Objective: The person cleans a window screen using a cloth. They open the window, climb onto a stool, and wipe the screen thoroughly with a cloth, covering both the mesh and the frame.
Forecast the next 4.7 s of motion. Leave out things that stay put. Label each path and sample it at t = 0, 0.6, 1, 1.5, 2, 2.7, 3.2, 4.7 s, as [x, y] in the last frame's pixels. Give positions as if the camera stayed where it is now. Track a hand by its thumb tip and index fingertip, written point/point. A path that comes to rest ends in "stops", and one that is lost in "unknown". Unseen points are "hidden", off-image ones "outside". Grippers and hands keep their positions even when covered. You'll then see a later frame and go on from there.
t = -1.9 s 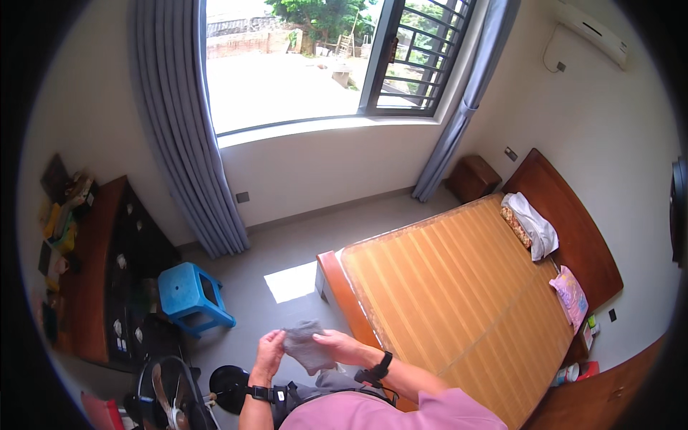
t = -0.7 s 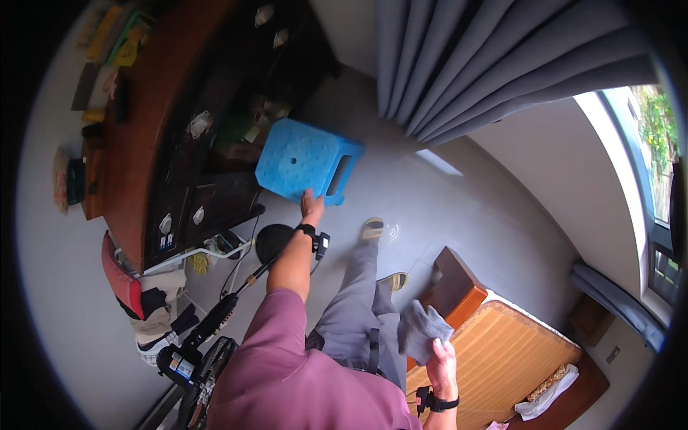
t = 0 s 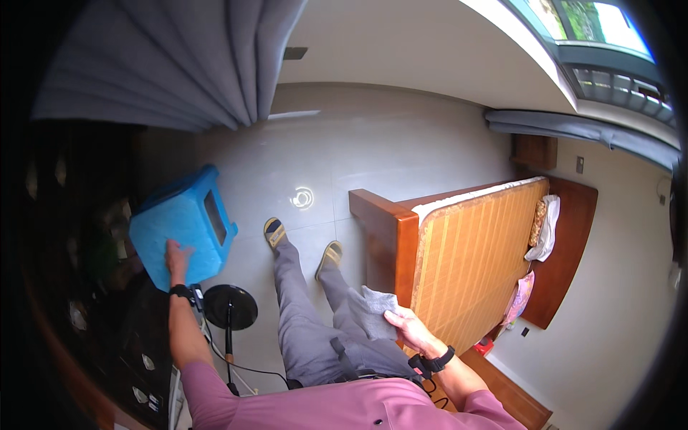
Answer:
gray cleaning cloth: [373, 313] [410, 302] [461, 272] [475, 243] [483, 220] [482, 212] [491, 196] [537, 81]
blue plastic stool: [183, 233] [314, 172] [404, 134] [458, 137] [467, 136] [462, 134] [478, 133] [478, 133]
dark-framed mesh window screen: [602, 89] [602, 89] [602, 89] [602, 89] [602, 89] [602, 89] [602, 89] [633, 92]
left hand: [191, 248]/[176, 244] [314, 188]/[293, 177] [414, 145]/[403, 135] [473, 133]/[453, 131] [480, 134]/[463, 132] [470, 130]/[456, 130] [503, 150]/[488, 154] [540, 78]/[534, 76]
right hand: [385, 312]/[373, 306] [422, 303]/[406, 293] [471, 277]/[460, 265] [483, 250]/[472, 241] [490, 229]/[479, 221] [489, 219]/[478, 216] [497, 201]/[488, 199] unknown

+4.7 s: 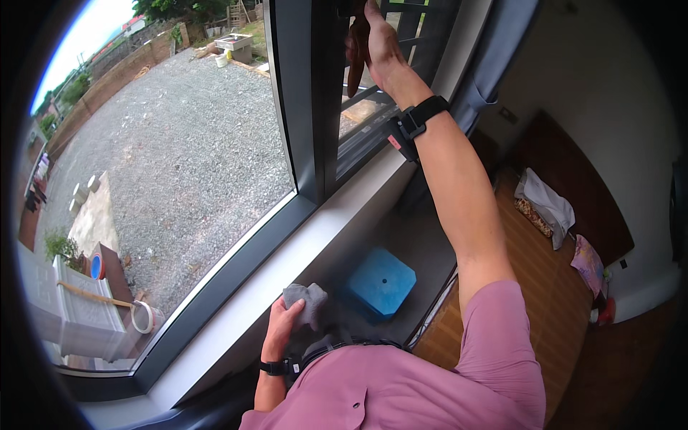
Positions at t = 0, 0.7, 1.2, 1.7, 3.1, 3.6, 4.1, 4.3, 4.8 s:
gray cleaning cloth: [306, 302] [310, 308] [316, 301] [329, 283] outside outside outside outside outside
dark-framed mesh window screen: [396, 70] [417, 17] [470, 40] [529, 85] hidden hidden hidden hidden [525, 400]
left hand: [303, 301]/[305, 295] [306, 307]/[305, 300] [314, 301]/[312, 294] [330, 284]/[331, 278] outside outside outside outside outside
right hand: outside/[344, 31] [388, 4]/outside [479, 52]/[484, 42] [590, 147]/[572, 131] outside outside outside outside unknown

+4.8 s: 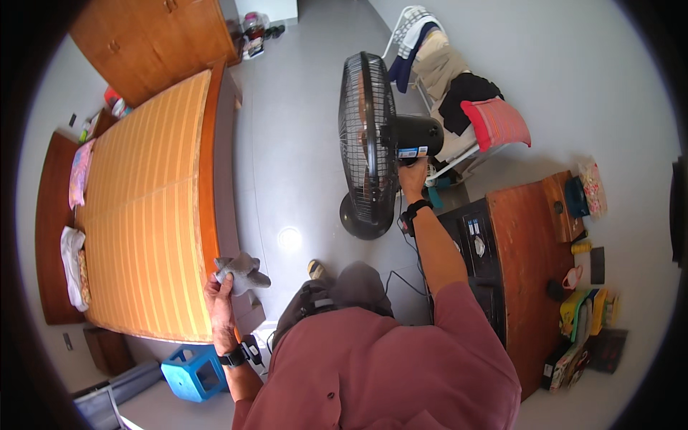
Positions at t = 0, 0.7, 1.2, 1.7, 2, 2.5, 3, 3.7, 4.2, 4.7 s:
gray cleaning cloth: [242, 273] [254, 292] [261, 287] [263, 291] [267, 291] [285, 289] hidden hidden hidden hidden
black pedestal fan: [376, 145] [376, 140] [374, 156] [369, 152] [363, 153] [367, 163] [358, 158] [352, 149] [346, 156] [356, 166]
left hand: [228, 276]/[227, 266] [243, 296]/[243, 291] [253, 289]/[252, 284] [257, 293]/[258, 291] [261, 293]/[262, 292] [281, 279]/[275, 273] [361, 234]/[335, 204] [387, 217]/[340, 193] [396, 217]/[346, 194] [376, 241]/[356, 222]
right hand: [398, 160]/[413, 153] [399, 161]/[406, 164] [410, 170]/[415, 171] [420, 176]/[424, 176] [425, 176]/[429, 176] [438, 191]/[442, 191] [427, 199]/[430, 198] [421, 180]/[422, 178] [434, 182]/[434, 180] [414, 186]/[415, 184]

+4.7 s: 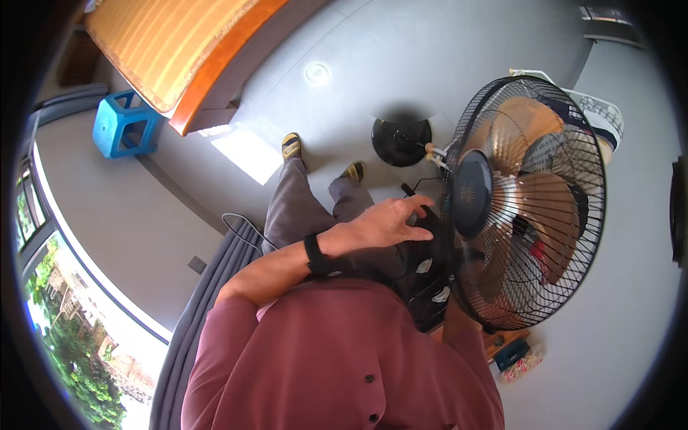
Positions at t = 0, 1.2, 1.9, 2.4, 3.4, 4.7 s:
gray cleaning cloth: hidden [273, 187] [259, 153] [219, 150] [175, 200] hidden
left hand: [425, 238]/[429, 197] [283, 179]/[284, 172] [273, 161]/[276, 145] [226, 154]/[225, 116] [160, 184]/[162, 180] [101, 186]/[101, 178]
right hand: [479, 216]/[480, 212] [459, 164]/[454, 179] [353, 213]/[358, 205] [355, 185]/[360, 180] [334, 136]/[337, 137] [219, 93]/[221, 87]

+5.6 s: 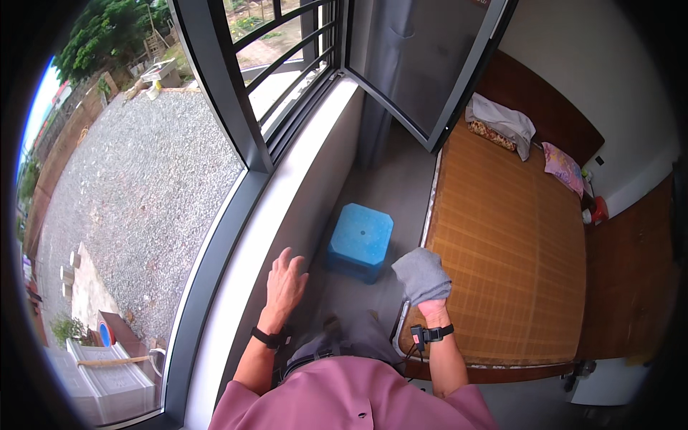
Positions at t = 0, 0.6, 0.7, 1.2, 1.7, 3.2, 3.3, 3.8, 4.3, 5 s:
gray cleaning cloth: [421, 276] [493, 120] [490, 110] [472, 100] [488, 99] [466, 114] [452, 73] outside hidden hidden
dark-framed mesh window screen: [421, 59] [421, 59] [421, 59] [421, 59] [421, 59] [421, 59] [421, 59] [421, 59] outside outside
left hand: [306, 278]/[302, 259] [258, 261]/[254, 244] [257, 260]/[254, 244] [259, 262]/[255, 247] [266, 253]/[258, 230] [392, 78]/[389, 87] [414, 43]/[417, 57] outside unknown
right hand: [424, 261]/[416, 256] [506, 109]/[496, 102] [499, 100]/[493, 93] [470, 95]/[476, 86] [489, 91]/[494, 87] [473, 100]/[468, 108] [465, 65]/[458, 72] outside outside outside

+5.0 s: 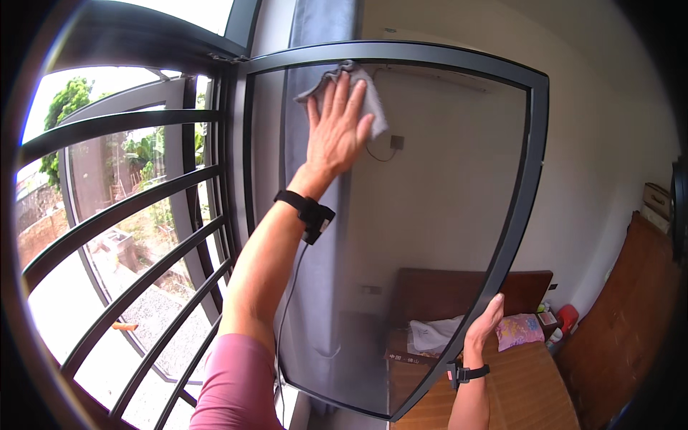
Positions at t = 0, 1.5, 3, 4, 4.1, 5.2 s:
gray cleaning cloth: [344, 99] [262, 134] [272, 249] [402, 189] [434, 207] [442, 299]
left hand: [370, 118]/[361, 83] [283, 147]/[264, 120] [290, 259]/[271, 233] [418, 225]/[423, 182] [437, 239]/[447, 197] [437, 319]/[457, 295]
right hand: [501, 294]/[486, 298] [500, 304]/[487, 303] [509, 309]/[500, 301] [503, 304]/[491, 301] stops

